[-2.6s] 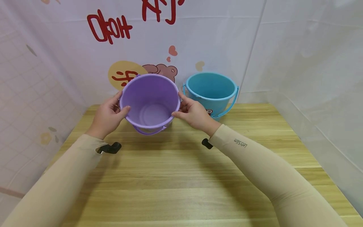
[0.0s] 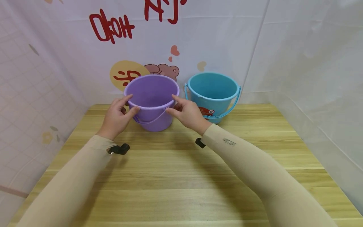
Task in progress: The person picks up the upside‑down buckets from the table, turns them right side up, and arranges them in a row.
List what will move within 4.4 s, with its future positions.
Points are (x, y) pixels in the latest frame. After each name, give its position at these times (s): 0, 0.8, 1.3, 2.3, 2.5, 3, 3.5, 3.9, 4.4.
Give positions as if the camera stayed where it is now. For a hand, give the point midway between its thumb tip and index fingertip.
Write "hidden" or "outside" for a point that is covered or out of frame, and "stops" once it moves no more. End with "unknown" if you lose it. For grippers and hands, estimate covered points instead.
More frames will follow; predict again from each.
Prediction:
left hand: (135, 101) (135, 99) (136, 97) (137, 96) (137, 96) (137, 95) (136, 95) (135, 99) (149, 114)
right hand: (168, 102) (168, 99) (169, 98) (170, 96) (170, 96) (170, 96) (170, 96) (178, 101) (193, 116)

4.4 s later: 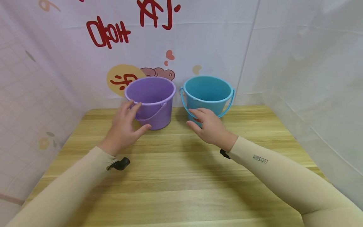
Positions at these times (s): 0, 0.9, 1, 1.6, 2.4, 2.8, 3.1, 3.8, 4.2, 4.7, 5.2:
right hand: (188, 117) (198, 129) (198, 130) (196, 134) unknown

